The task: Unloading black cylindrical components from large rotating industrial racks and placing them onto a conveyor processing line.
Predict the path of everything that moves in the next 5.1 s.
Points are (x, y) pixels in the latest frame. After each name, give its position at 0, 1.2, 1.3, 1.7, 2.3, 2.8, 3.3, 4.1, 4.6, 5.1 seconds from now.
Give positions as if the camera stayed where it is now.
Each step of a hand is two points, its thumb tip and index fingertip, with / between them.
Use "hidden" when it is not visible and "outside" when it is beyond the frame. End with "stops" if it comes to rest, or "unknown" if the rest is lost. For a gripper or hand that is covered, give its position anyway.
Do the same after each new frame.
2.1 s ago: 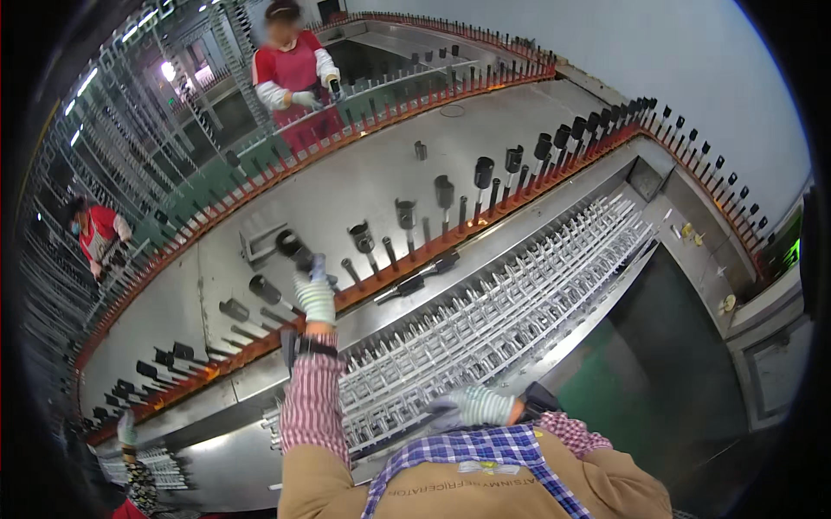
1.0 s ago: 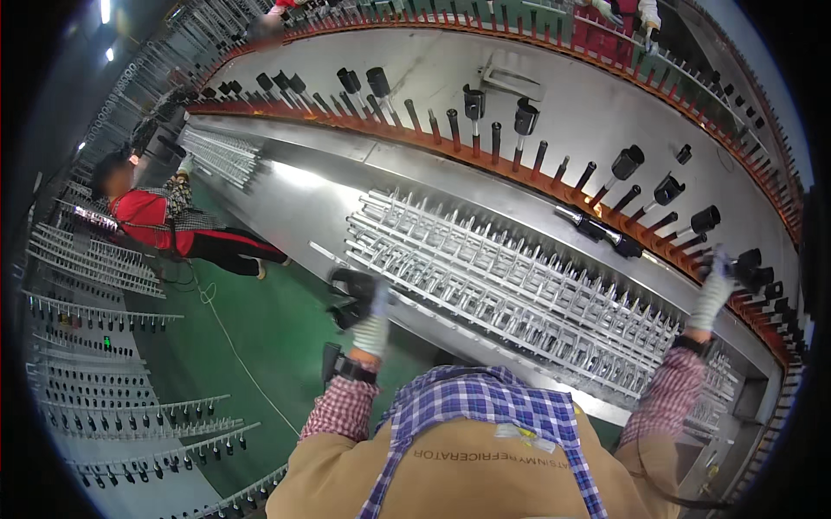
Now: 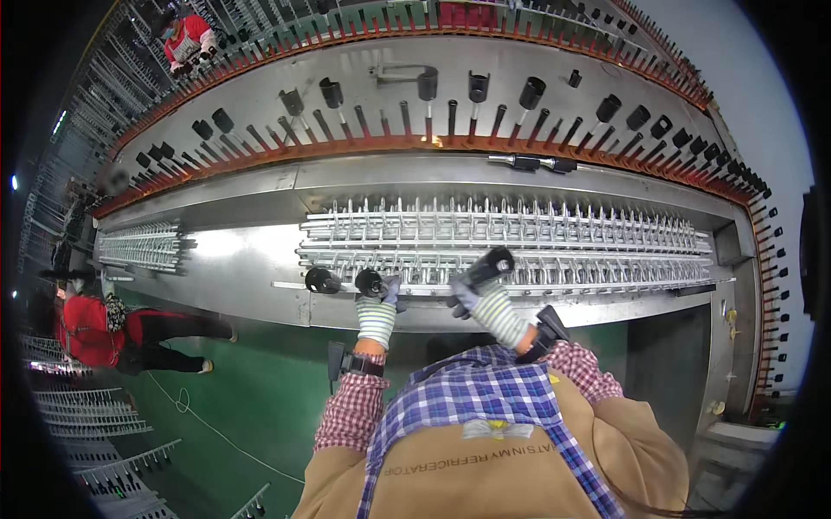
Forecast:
long metal peg rack: (487, 295) (497, 328) (495, 329) (489, 337) (496, 287) (510, 290) (489, 298) (480, 330) (485, 307) (499, 281)
black cylindrical component: (321, 280) (284, 290) (284, 291) (291, 298) (318, 264) (322, 253) (304, 270) (347, 268) (331, 258) (331, 253)
black cylindrical component: (370, 283) (318, 298) (318, 300) (328, 307) (361, 264) (364, 256) (334, 271) (370, 276) (356, 264) (360, 255)
black cylindrical component: (490, 269) (353, 306) (353, 308) (367, 313) (416, 266) (416, 257) (372, 274) (393, 283) (387, 271) (398, 257)
black cylindrical component: hidden hidden hidden (680, 158) (493, 269) (469, 260) (412, 276) (417, 290) (420, 278) (437, 258)
black cylindrical component: hidden (642, 156) (672, 187) (668, 179) (498, 311) (534, 264) (456, 281) (444, 296) (456, 284) (481, 262)
black cylindrical component: hidden hidden hidden hidden hidden hidden hidden (703, 170) (634, 228) (554, 266)
black cylindrical component: hidden hidden hidden hidden hidden hidden hidden (701, 186) (643, 254) (560, 301)
left hand: (398, 282)/(392, 277) (356, 301)/(348, 289) (355, 299)/(348, 286) (358, 306)/(352, 290) (390, 272)/(377, 277) (394, 264)/(384, 270) (378, 275)/(351, 278) (458, 296)/(442, 288) (468, 290)/(461, 284) (478, 276)/(467, 261)
right hand: (455, 285)/(455, 288) (623, 139)/(622, 153) (666, 161)/(655, 162) (663, 157)/(660, 152) (499, 272)/(482, 279) (511, 278)/(515, 274) (637, 187)/(631, 186) (694, 174)/(689, 179) (634, 240)/(622, 240) (565, 282)/(555, 278)

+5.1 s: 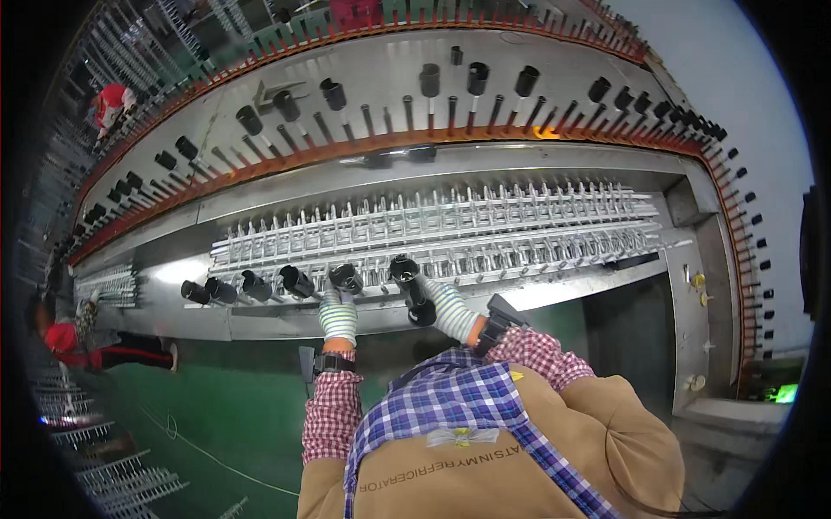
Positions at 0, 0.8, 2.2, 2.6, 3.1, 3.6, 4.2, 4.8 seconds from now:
long metal peg rack: (422, 288) (429, 292) (452, 289) (445, 275) (431, 275) (426, 289) (458, 265) (455, 267)
black cylindrical component: (195, 292) (197, 296) (228, 267) (213, 274) (223, 281) hidden hidden hidden
black cylindrical component: (221, 291) (218, 298) (248, 271) (233, 275) (242, 279) hidden hidden hidden
black cylindrical component: (256, 287) (244, 296) (269, 275) (258, 274) (265, 277) hidden hidden hidden
black cylindrical component: (296, 282) (271, 295) (293, 278) (288, 274) (290, 276) (332, 273) (346, 256) (359, 240)
black cylindrical component: (345, 278) (304, 295) (326, 282) (322, 273) (320, 275) (355, 276) (366, 261) (377, 247)
black cylindrical component: (404, 270) (346, 294) (365, 284) (364, 270) (353, 273) (377, 279) (387, 266) (397, 254)
black cylindrical component: (421, 309) (393, 290) (408, 283) (409, 263) (393, 268) (399, 281) (440, 265) (422, 258)
black cylindrical component: hidden hidden (542, 223) (487, 251) (436, 263) (428, 279) (456, 271) (451, 262)
black cylindrical component: hidden hidden (557, 254) (509, 285) (514, 251) (459, 283) (475, 278) (481, 266)
black cylindrical component: hidden hidden hidden hidden hidden hidden (689, 138) (610, 207)
black cylindrical component: hidden hidden hidden hidden hidden hidden (689, 159) (625, 233)
left hand: (343, 293)/(331, 279) (328, 296)/(309, 294) (440, 281)/(432, 283) (431, 284)/(427, 263) (423, 269)/(420, 280) (437, 298)/(420, 298) (496, 266)/(485, 268) (506, 263)/(500, 262)
right hand: (420, 287)/(413, 284) (577, 164)/(576, 162) (549, 233)/(533, 240) (508, 270)/(497, 257) (513, 269)/(504, 266) (636, 142)/(640, 141) (683, 147)/(681, 148) (612, 237)/(600, 232)

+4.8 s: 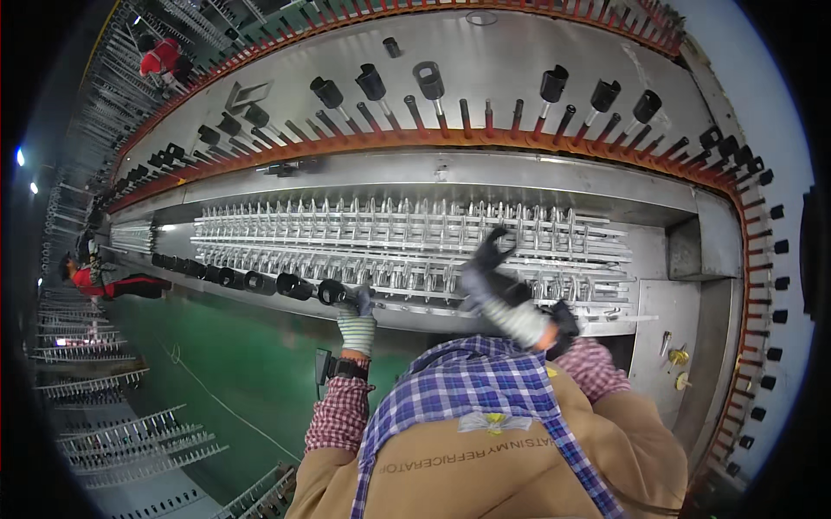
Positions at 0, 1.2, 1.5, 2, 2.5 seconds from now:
long metal peg rack: (299, 292) (281, 286) (275, 284) (256, 281) (264, 298)
black cylindrical component: (295, 287) (278, 279) hidden hidden hidden
black cylindrical component: (334, 293) (309, 279) hidden hidden hidden
black cylindrical component: (493, 249) (346, 279) (334, 290) (332, 302) (343, 302)
black cylindrical component: (513, 293) (390, 279) (367, 297) (361, 310) (379, 310)
black cylindrical component: hidden hidden hidden (753, 207) (728, 231)
black cylindrical component: hidden hidden (685, 141) (744, 228) (723, 264)
left hand: (366, 293)/(366, 289) (348, 284)/(335, 280) (353, 310)/(338, 304) (346, 301)/(354, 291) (371, 305)/(370, 298)
right hand: (478, 298)/(467, 284) (559, 246)/(557, 240) (672, 154)/(673, 156) (739, 214)/(740, 212) (707, 233)/(691, 227)

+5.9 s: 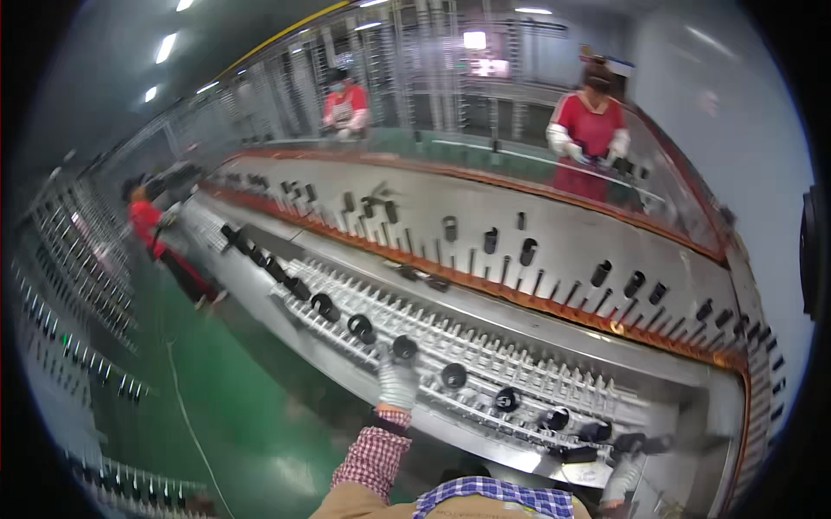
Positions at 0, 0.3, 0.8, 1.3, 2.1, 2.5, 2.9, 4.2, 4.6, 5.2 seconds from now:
long metal peg rack: (382, 357) (379, 393) (338, 429) (163, 382) (41, 369) hidden (33, 331) hidden hidden hidden
bundle of empty metal racks: hidden hidden hidden hidden hidden hidden hidden (315, 310) (328, 338) (335, 333)
black cylindrical component: (230, 235) (239, 330) outside (198, 474) hidden hidden hidden hidden hidden hidden
black cylindrical component: (243, 245) (250, 334) (308, 514) (190, 465) hidden hidden hidden hidden hidden hidden
black cylindrical component: (258, 257) (262, 340) (304, 508) (183, 458) hidden hidden hidden hidden hidden hidden
black cylindrical component: (277, 271) (276, 347) (301, 502) (176, 449) hidden hidden hidden hidden hidden hidden
black cylindrical component: (297, 288) (270, 360) (299, 497) (168, 440) hidden hidden hidden hidden hidden hidden
black cylindrical component: (325, 308) (298, 363) (297, 491) (160, 427) hidden hidden hidden hidden hidden hidden
black cylindrical component: (361, 328) (333, 368) (294, 482) (148, 411) (52, 400) hidden hidden hidden hidden hidden
black cylindrical component: (404, 349) (375, 371) (284, 469) (134, 395) hidden hidden hidden hidden hidden hidden
black cylindrical component: (453, 376) (430, 377) (271, 455) (111, 374) hidden hidden hidden hidden hidden hidden
black cylindrical component: (508, 400) (499, 383) (253, 433) (88, 350) hidden hidden hidden hidden hidden hidden
black cylindrical component: (554, 419) (575, 389) (230, 400) (65, 321) hidden hidden hidden hidden hidden hidden
black cylindrical component: (596, 432) (649, 373) (220, 321) (46, 284) hidden hidden hidden hidden hidden hidden
black cylindrical component: (630, 444) (540, 422) (197, 226) (27, 247) hidden hidden hidden hidden hidden hidden
left hand: (376, 352)/(396, 350) (377, 376)/(393, 373) (330, 444)/(333, 441) unknown
right hand: (627, 438)/(623, 438) (650, 387)/(654, 374) (324, 443)/(313, 434) (154, 379)/(151, 370) unknown

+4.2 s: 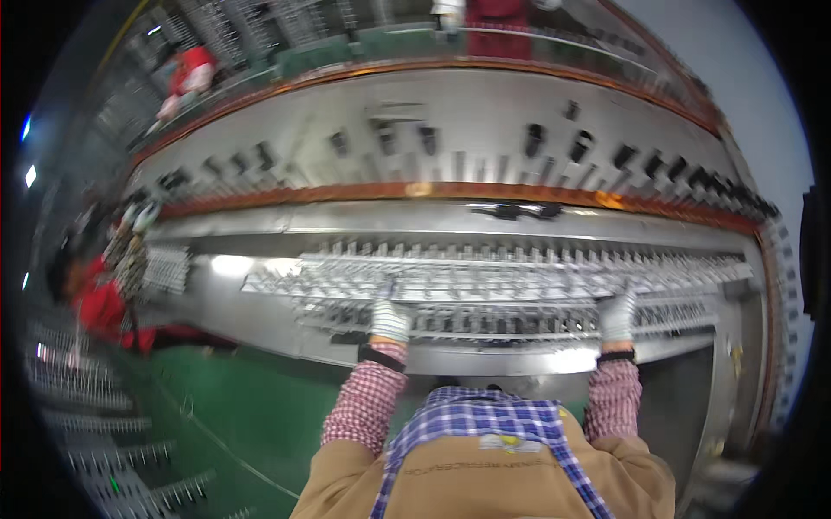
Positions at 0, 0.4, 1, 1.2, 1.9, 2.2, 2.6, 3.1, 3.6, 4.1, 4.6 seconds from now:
bundle of empty metal racks: (493, 279) (532, 303) (526, 292) stops
long metal peg rack: hidden hidden (511, 351) (499, 367) (496, 347) (492, 353) (490, 354) (491, 365) stops
black cylindrical component: hidden hidden hidden hidden hidden hidden (418, 146) (501, 194) (499, 289) (321, 376) (353, 365)
black cylindrical component: hidden hidden hidden hidden hidden hidden hidden hidden (532, 265) (313, 349) (325, 321)
black cylindrical component: hidden hidden hidden hidden hidden hidden hidden hidden (675, 183) (542, 314) (499, 329)
left hand: (389, 279)/(398, 277) (388, 279)/(402, 278) (412, 352)/(419, 361) (409, 368)/(420, 370) (456, 340)/(471, 349) (352, 225)/(367, 228) (422, 177)/(415, 167) (535, 202)/(523, 191) (523, 287)/(518, 278) (336, 347)/(341, 350) (382, 348)/(380, 340)
right hand: (610, 282)/(602, 272) (597, 290)/(588, 287) (621, 343)/(613, 337) (620, 340)/(613, 340) (492, 356)/(498, 328) (475, 362)/(499, 346) (472, 363)/(493, 353) (548, 321)/(544, 312) (654, 194)/(652, 195) (507, 326)/(504, 327) (459, 339)/(460, 340)

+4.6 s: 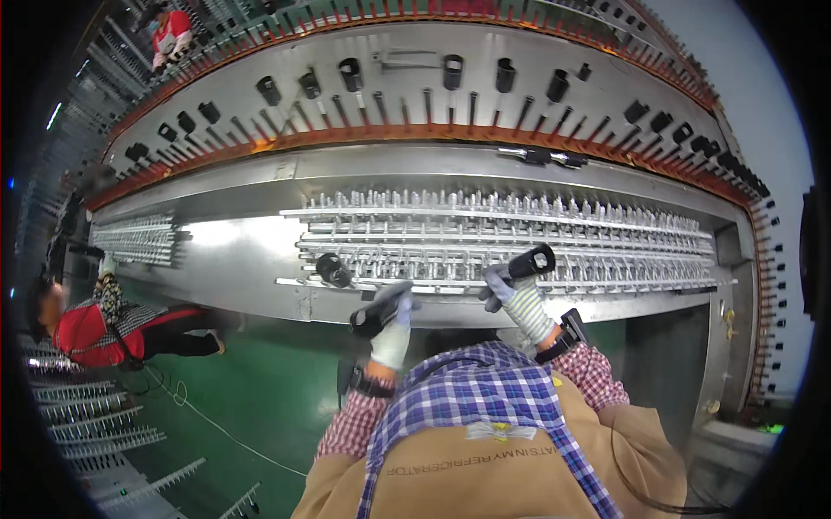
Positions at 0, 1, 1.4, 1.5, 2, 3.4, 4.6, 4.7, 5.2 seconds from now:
long metal peg rack: (493, 296) (503, 309) (514, 317) (519, 320) (506, 311) (524, 297) (541, 307) (540, 301) (536, 289)
black cylindrical component: (373, 318) (345, 287) (338, 310) (335, 319) (360, 290) (351, 275) (430, 261) (420, 268) (388, 258)
black cylindrical component: (334, 270) (295, 282) (287, 306) (285, 316) (309, 283) (305, 271) (387, 255) (378, 262) (352, 252)
black cylindrical component: (531, 262) (395, 291) (379, 313) (372, 321) (403, 292) (389, 276) (449, 271) (442, 274) (421, 260)
black cylindrical component: hidden hidden (666, 158) (689, 174) (696, 186) (480, 285) (511, 288) (512, 287) (512, 270)
black cylindrical component: hidden hidden hidden (694, 140) (703, 161) (444, 280) (501, 277) (495, 278) (478, 265)
black cylindrical component: hidden hidden hidden hidden hidden hidden (717, 186) (659, 220) (587, 270)
black cylindrical component: hidden hidden hidden hidden hidden hidden (718, 210) (668, 247) (609, 301)
left hand: (405, 294)/(398, 285) (384, 297)/(372, 286) unknown
right hand: (492, 275)/(488, 276) (629, 157)/(632, 156) (651, 131)/(647, 134) (688, 158)/(682, 158) (681, 165)/(671, 165) (659, 182)/(656, 181) (702, 198)/(696, 194) (655, 244)/(644, 240) (600, 298)/(598, 278)

